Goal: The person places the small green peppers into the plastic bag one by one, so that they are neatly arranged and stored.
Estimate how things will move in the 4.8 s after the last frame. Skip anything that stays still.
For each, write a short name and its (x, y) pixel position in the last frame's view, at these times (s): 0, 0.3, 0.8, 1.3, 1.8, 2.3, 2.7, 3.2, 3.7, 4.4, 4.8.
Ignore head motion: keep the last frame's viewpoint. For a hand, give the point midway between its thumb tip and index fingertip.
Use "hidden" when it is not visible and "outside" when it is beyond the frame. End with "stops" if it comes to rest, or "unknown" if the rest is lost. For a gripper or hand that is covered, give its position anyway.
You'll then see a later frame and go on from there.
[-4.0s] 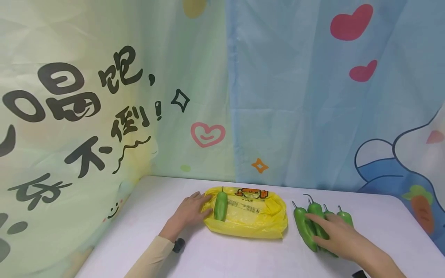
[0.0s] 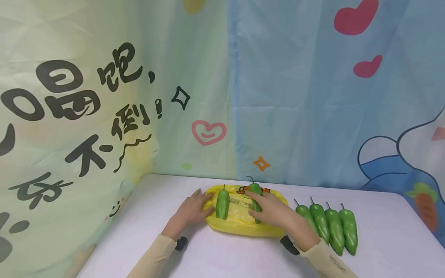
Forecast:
small green pepper: (256, 202) (250, 202) (241, 202) (235, 203) stops
right hand: (251, 201) (246, 201) (238, 205) (232, 204) (230, 202) stops

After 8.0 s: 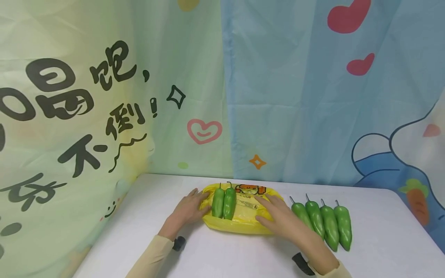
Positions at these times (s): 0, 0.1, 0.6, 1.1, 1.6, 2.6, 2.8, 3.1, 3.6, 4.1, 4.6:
right hand: (261, 204) (261, 205) (271, 210) (281, 213) (290, 214) (322, 219) (330, 220) (338, 224) stops

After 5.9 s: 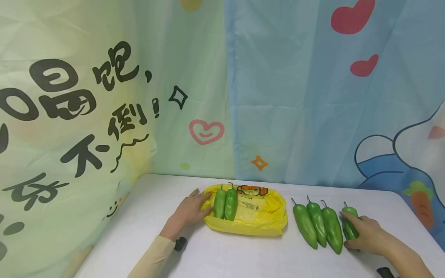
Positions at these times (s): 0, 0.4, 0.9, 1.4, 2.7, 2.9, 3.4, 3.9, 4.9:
small green pepper: (351, 227) (352, 227) (352, 225) (348, 222) (327, 216) (324, 215) (312, 212) (302, 211) (282, 207)
right hand: (343, 227) (345, 227) (344, 224) (339, 221) (320, 216) (316, 216) (306, 213) (297, 211) (278, 208)

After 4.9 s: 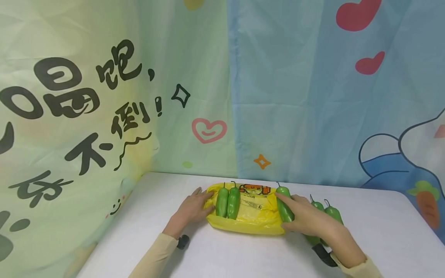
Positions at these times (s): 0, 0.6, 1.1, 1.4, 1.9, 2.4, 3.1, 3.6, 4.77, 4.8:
small green pepper: (285, 206) (273, 202) (264, 199) (258, 200) (248, 202) (245, 202) stops
right hand: (281, 208) (270, 203) (262, 199) (257, 199) (247, 201) stops

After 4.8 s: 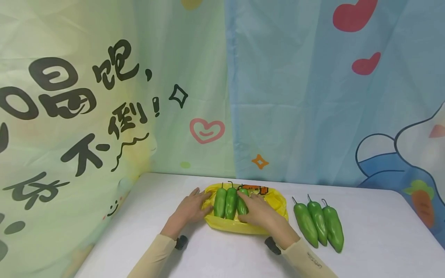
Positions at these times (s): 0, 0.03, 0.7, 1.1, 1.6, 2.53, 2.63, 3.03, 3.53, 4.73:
right hand: (243, 202) (243, 202) (254, 200) (265, 201) (282, 205) (310, 209) (312, 210) (324, 216) unknown

